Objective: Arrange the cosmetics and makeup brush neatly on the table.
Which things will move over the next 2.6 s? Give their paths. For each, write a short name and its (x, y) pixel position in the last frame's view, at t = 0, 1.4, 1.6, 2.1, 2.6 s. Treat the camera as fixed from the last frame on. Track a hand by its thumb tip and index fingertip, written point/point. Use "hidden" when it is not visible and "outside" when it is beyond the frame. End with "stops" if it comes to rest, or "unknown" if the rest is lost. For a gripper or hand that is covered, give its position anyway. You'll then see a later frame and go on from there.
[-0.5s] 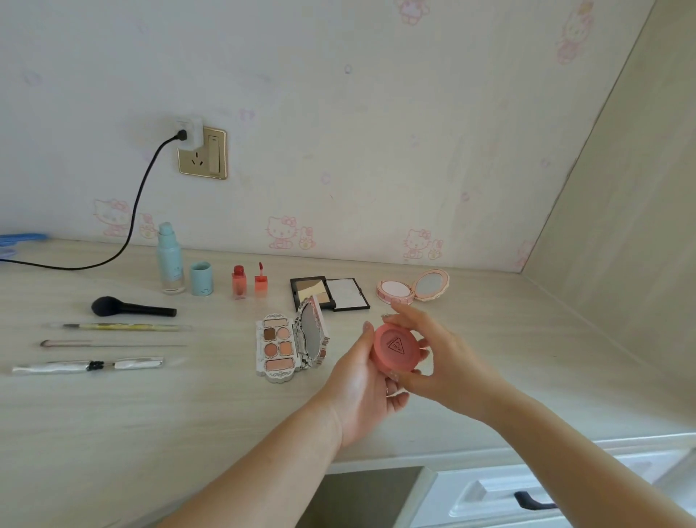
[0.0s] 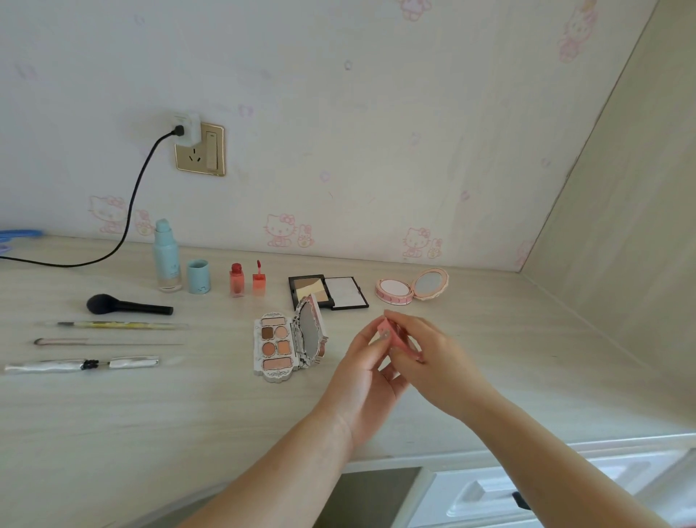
round pink blush compact: (396, 339) (409, 333) (406, 332) (389, 334) (391, 337)
left hand: (395, 328)/(404, 323) (372, 331)/(382, 315) (368, 335)/(370, 322) (371, 344)/(363, 314) (376, 344)/(368, 319)
right hand: (391, 347)/(380, 309) (446, 305)/(429, 303) (445, 306)/(427, 305) (419, 305)/(405, 304) (416, 317)/(414, 305)

